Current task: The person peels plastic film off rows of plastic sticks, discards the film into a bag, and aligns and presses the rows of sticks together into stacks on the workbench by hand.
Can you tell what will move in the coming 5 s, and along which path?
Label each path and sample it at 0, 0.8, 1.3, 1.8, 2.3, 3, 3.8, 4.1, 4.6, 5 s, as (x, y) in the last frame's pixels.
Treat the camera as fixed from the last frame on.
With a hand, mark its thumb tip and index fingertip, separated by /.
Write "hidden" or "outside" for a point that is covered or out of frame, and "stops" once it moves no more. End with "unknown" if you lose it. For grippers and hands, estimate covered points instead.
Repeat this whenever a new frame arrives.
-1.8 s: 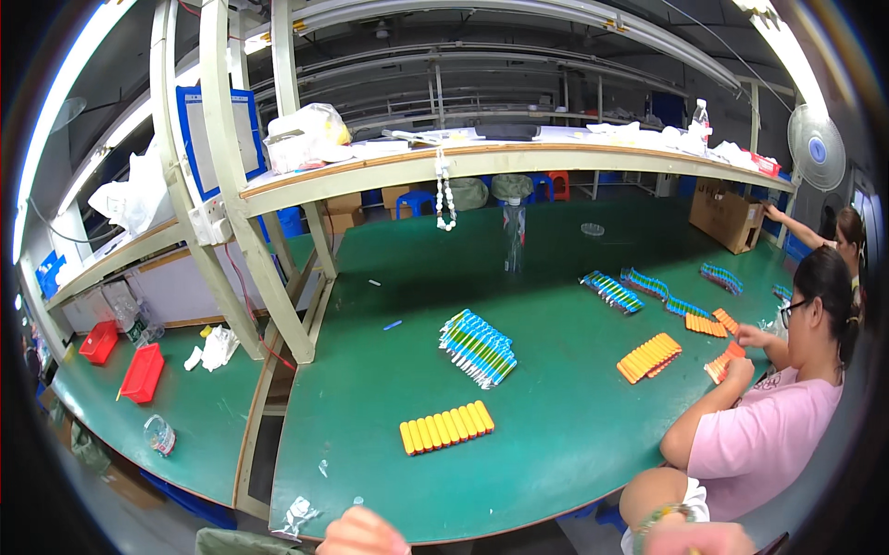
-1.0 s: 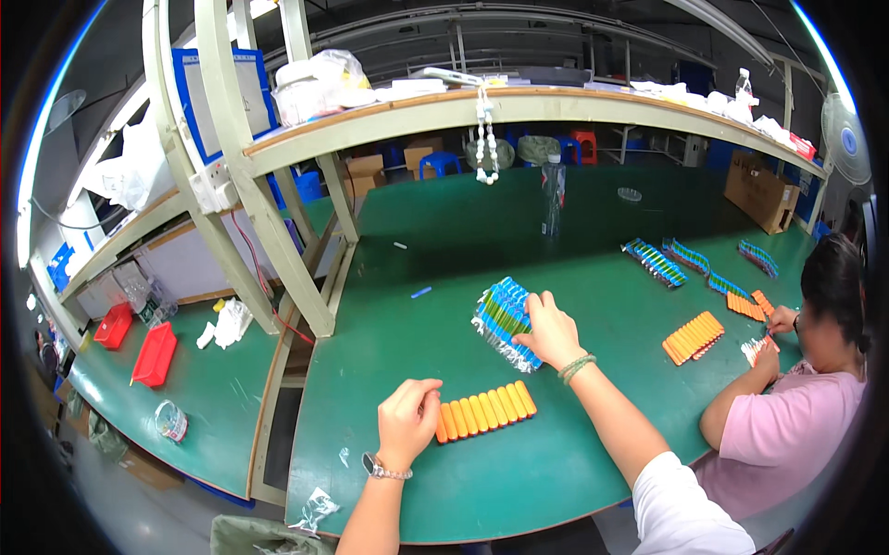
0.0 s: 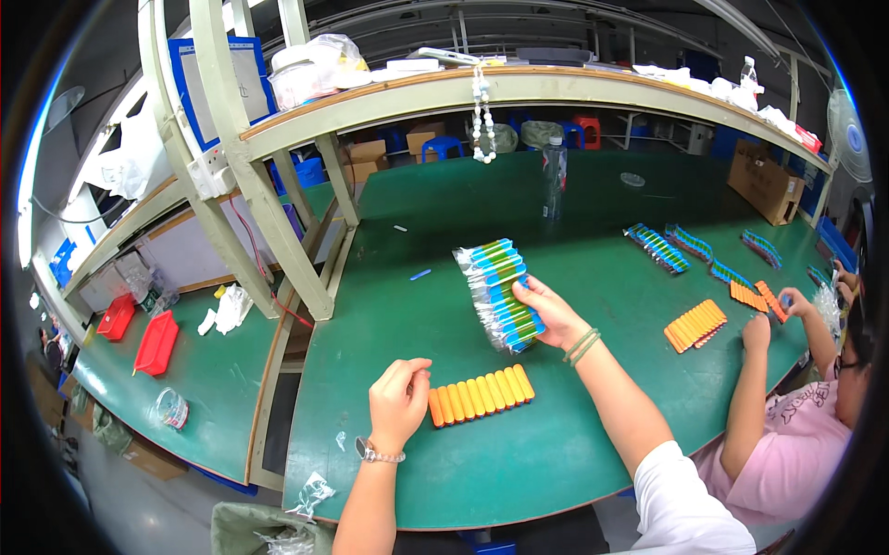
row of orange and blue sticks: (500, 296) (495, 463) (507, 527) (516, 532) stops
row of orange and blue sticks: hidden hidden hidden hidden hidden hidden hidden hidden (521, 430) (526, 463)
left hand: (420, 372)/(426, 367) (465, 464)/(480, 449) (483, 547)/(493, 522) (486, 532)/(495, 506) (474, 509)/(489, 494) (496, 496)/(491, 482) (477, 486)/(495, 473) (490, 485)/(490, 472) (475, 440)/(487, 424) (491, 463)/(490, 455)
right hand: (512, 285)/(498, 280) (564, 453)/(539, 438) (544, 537)/(528, 510) (541, 529)/(540, 502) (554, 495)/(542, 481) (545, 497)/(543, 484) (551, 479)/(539, 469) (544, 481)/(543, 466) (548, 418)/(545, 400) (539, 465)/(541, 451)

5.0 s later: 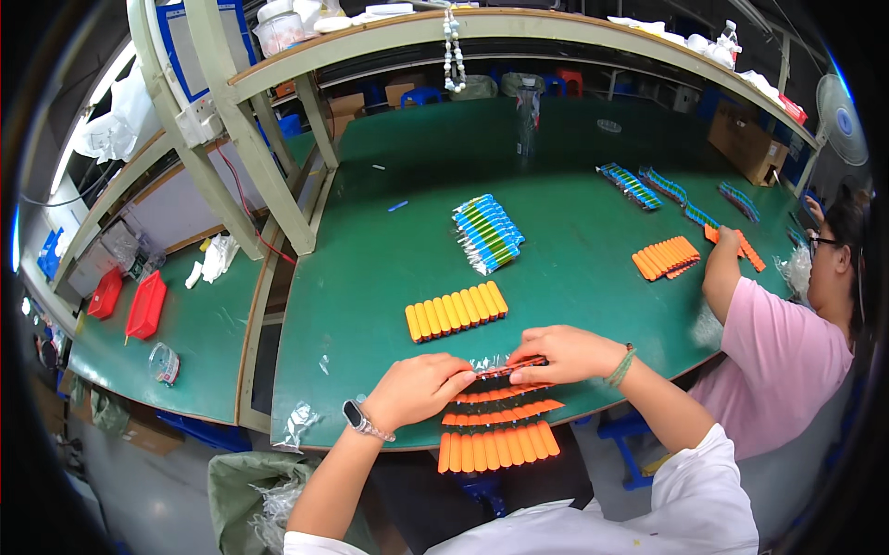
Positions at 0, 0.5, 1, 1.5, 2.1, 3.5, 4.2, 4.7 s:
row of orange and blue sticks: hidden hidden hidden (496, 348) (494, 355) (492, 303) (567, 290) (567, 290)
left hand: (467, 376)/(466, 370) (465, 370)/(462, 360) (463, 359)/(463, 335) (454, 363)/(455, 357) (467, 381)/(464, 358) (452, 321)/(459, 305) (453, 383)/(463, 370) (455, 383)/(462, 374)
right hand: (515, 379)/(517, 368) (516, 370)/(514, 354) (528, 350)/(523, 338) (539, 342)/(531, 339) (510, 315)/(500, 310) (545, 300)/(540, 291) (520, 310)/(507, 301) (528, 331)/(530, 325)

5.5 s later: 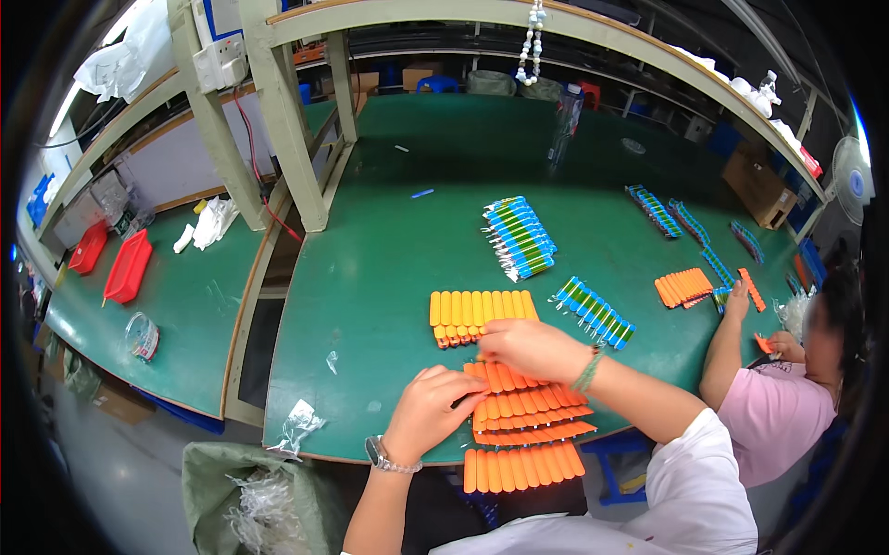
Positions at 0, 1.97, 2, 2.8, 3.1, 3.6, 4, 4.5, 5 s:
row of orange and blue sticks: (508, 375) (540, 343) (541, 342) (536, 343) (536, 338) (530, 344) (538, 344) (527, 343) (524, 342)
left hand: (481, 398)/(479, 388) (528, 354)/(553, 304) (525, 353)/(551, 304) (530, 352)/(549, 300) (511, 356)/(539, 310) (512, 346)/(537, 297) (499, 353)/(540, 316) (507, 346)/(527, 299) (491, 361)/(511, 315)
right hand: (490, 362)/(491, 356) (540, 327)/(555, 328) (540, 326)/(556, 326) (538, 328)/(551, 327) (540, 326)/(558, 325) (534, 332)/(550, 329) stops

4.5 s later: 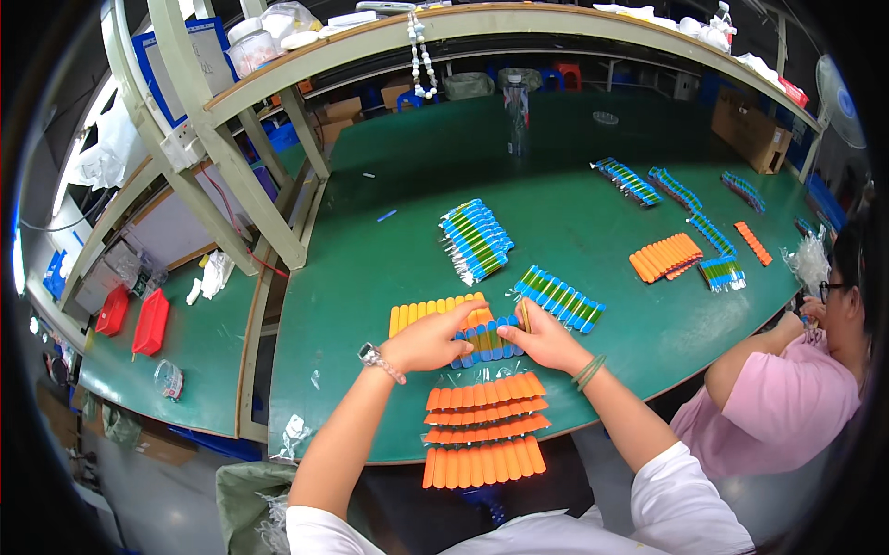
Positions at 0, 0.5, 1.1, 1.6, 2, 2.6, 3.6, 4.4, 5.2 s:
row of orange and blue sticks: (486, 343) (483, 342) (471, 343) (474, 343) (475, 343) (480, 343) (475, 351) (471, 355) (484, 449)
single plastic stick: (525, 315) (526, 316) (528, 315) (530, 317) (528, 315) (513, 310) (515, 305) (527, 329) (601, 392)
left hand: (471, 347)/(485, 300) (458, 363)/(472, 318) (442, 361)/(445, 311) (440, 353)/(440, 314) (446, 342)/(436, 306) (466, 348)/(466, 308) (449, 337)/(447, 315) (452, 387)/(447, 351) (436, 470)/(407, 424)
right hand: (498, 330)/(520, 325) (499, 331)/(521, 324) (502, 330)/(525, 325) (504, 329)/(528, 325) (500, 332)/(525, 324) (486, 333)/(508, 322) (489, 325)/(504, 314) (514, 344)/(525, 331) (554, 422)/(589, 402)

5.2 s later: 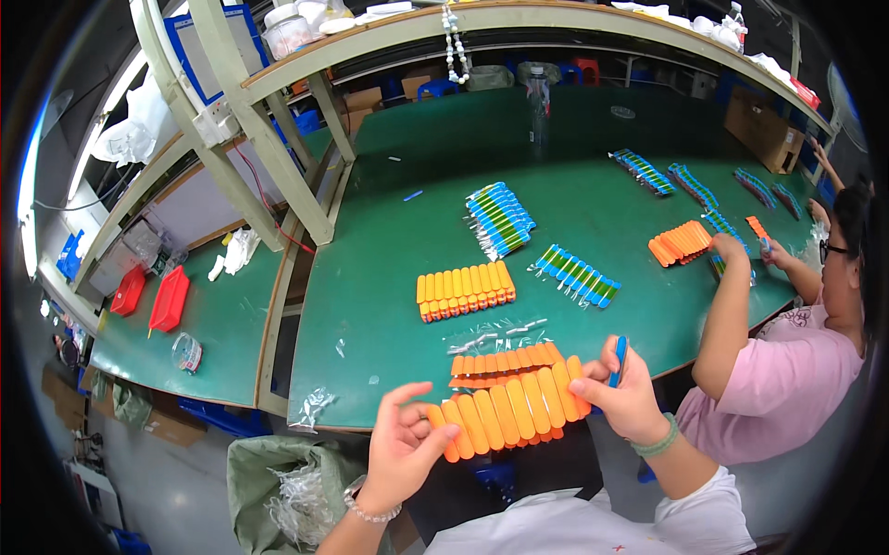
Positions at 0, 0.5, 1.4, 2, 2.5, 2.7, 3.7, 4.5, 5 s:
row of orange and blue sticks: (503, 361) (503, 361) (503, 361) (503, 361) (503, 361) (503, 361) (503, 361) (517, 341) (547, 334)
row of orange and blue sticks: (508, 409) (495, 404) (467, 288) stops
single plastic stick: (618, 361) (601, 357) (518, 254) (500, 280) (481, 308) (527, 328) (575, 328) hidden hidden
clear plastic film strip: (497, 336) (497, 336) (497, 336) (528, 321) (238, 385) hidden hidden hidden hidden
left hand: (459, 434)/(432, 387) (428, 417)/(397, 370) (439, 306)/(420, 264) (525, 337)/(520, 318) (268, 380)/(268, 376) (354, 429)/(347, 418) (446, 365)/(441, 338) (538, 335)/(552, 277) (541, 351)/(565, 290)
right hand: (573, 389)/(606, 371) (566, 381)/(596, 364) (499, 273)/(514, 260) (516, 236)/(511, 259) (484, 303)/(478, 304) (514, 347)/(516, 342) (563, 341)/(568, 337) (542, 325)/(534, 304) (545, 352)/(538, 325)

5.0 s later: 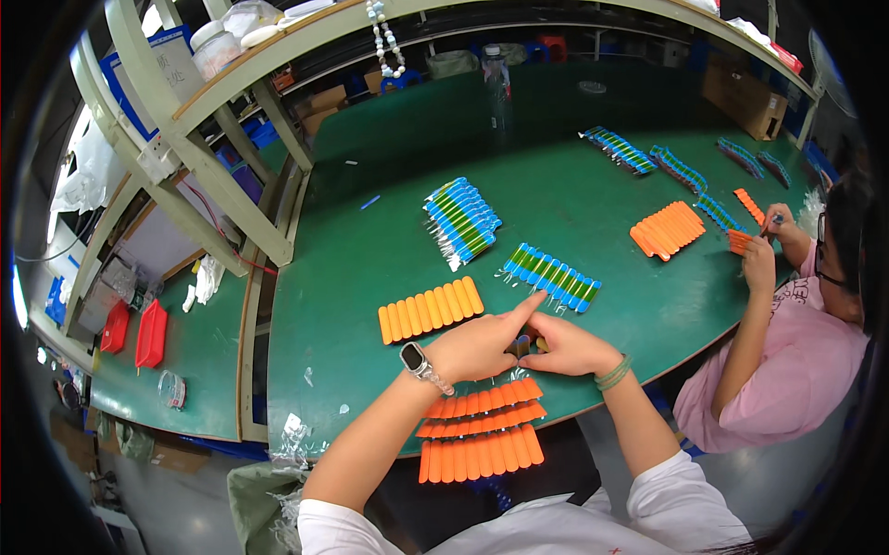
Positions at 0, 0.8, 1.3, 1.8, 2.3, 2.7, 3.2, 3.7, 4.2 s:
row of orange and blue sticks: (518, 347) (505, 351) (510, 344) (502, 350) (482, 356) (479, 354) (472, 353) stops
left hand: (514, 364)/(535, 294) (503, 366)/(521, 292) (500, 352)/(524, 287) (493, 367)/(514, 296) (479, 372)/(505, 301) (463, 383)/(487, 323) (442, 375)/(455, 328) (432, 358)/(424, 307) (428, 379)/(411, 331)
right hand: (518, 365)/(509, 334) (517, 339)/(504, 313) (516, 329)/(504, 306) (518, 333)/(504, 315) stops

